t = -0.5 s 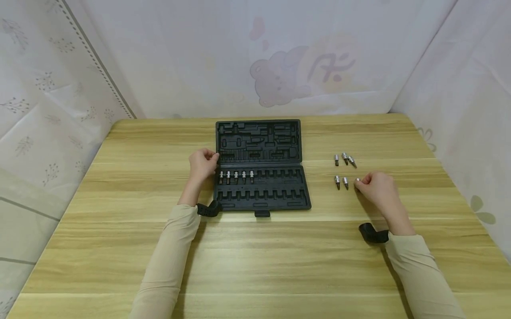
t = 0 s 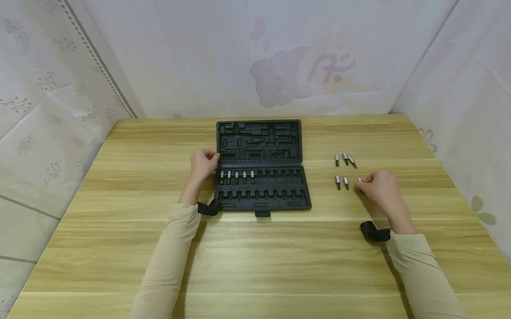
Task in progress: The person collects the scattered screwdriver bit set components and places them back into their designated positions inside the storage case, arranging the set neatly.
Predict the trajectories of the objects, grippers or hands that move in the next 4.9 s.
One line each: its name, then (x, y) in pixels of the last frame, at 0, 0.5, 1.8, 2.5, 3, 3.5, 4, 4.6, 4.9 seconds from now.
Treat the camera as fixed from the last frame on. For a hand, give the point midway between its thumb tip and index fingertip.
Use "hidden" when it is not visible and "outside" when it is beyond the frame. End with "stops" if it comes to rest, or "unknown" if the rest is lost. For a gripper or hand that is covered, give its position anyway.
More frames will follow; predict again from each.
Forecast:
silver and black socket bit: (359, 182) (346, 176) (299, 171) (278, 172) (265, 172) (259, 174) stops
right hand: (372, 188) (357, 182) (311, 176) (290, 177) (276, 177) (271, 179) stops

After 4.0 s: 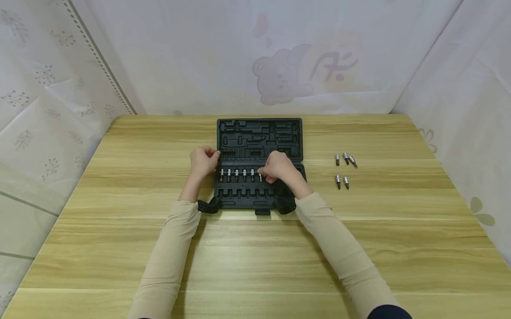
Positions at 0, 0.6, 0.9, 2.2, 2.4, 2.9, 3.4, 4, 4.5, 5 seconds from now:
right hand: (271, 175) (271, 174) (272, 174) (276, 161) (282, 158) (297, 158) (317, 157) (339, 162) (353, 168) (357, 178)

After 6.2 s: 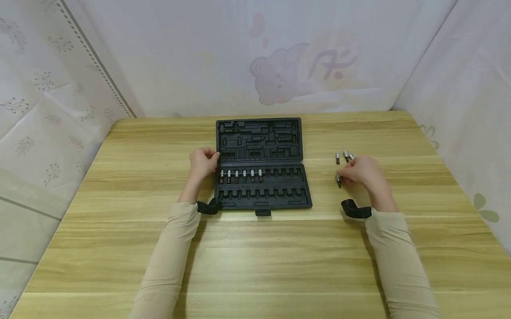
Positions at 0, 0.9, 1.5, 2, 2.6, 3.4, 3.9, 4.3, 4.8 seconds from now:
silver and black socket bit: (340, 175) (313, 172) (294, 171) (285, 172) (272, 174) (268, 175) stops
right hand: (353, 177) (324, 171) (304, 170) (295, 171) (283, 174) (279, 175) (279, 173) (282, 171) (296, 167)

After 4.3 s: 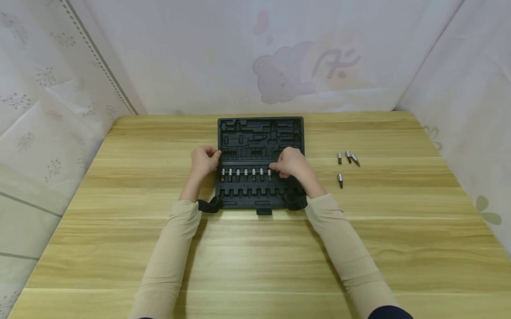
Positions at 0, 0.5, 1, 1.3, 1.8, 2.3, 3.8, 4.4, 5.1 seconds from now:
silver and black socket bit: (340, 181) (340, 181) (340, 181) (340, 181) (340, 181) (340, 181) (337, 180) (326, 176) (306, 173)
right hand: (284, 171) (298, 167) (309, 167) (319, 168) (336, 171) (349, 174) (349, 180) (339, 176) (318, 172)

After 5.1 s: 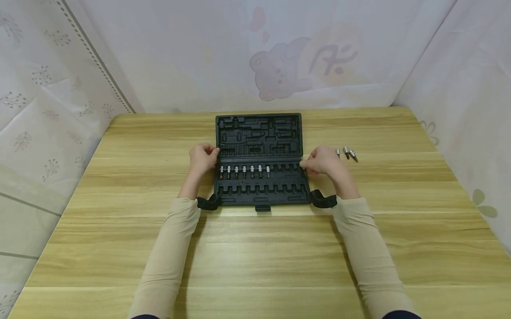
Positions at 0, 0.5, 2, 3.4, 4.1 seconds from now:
silver and black socket bit: (304, 169) (292, 169) (276, 169) stops
right hand: (316, 169) (301, 168) (289, 167) (286, 167) (292, 163)

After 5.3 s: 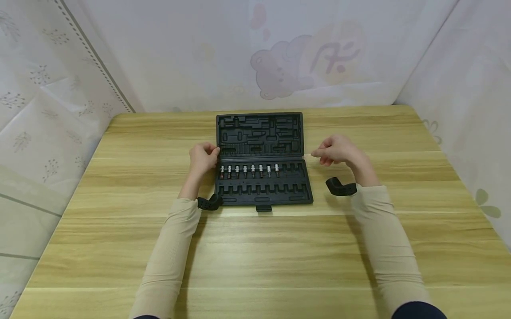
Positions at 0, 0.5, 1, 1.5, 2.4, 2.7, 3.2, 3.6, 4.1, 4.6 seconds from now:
silver and black socket bit: hidden hidden hidden (355, 155) (354, 155) (353, 155) (346, 156) (340, 159) (323, 161) (303, 162)
right hand: (324, 156) (339, 155) (356, 149) (365, 150) (366, 154) (366, 154) (357, 154) (348, 157) (332, 160) (313, 161)

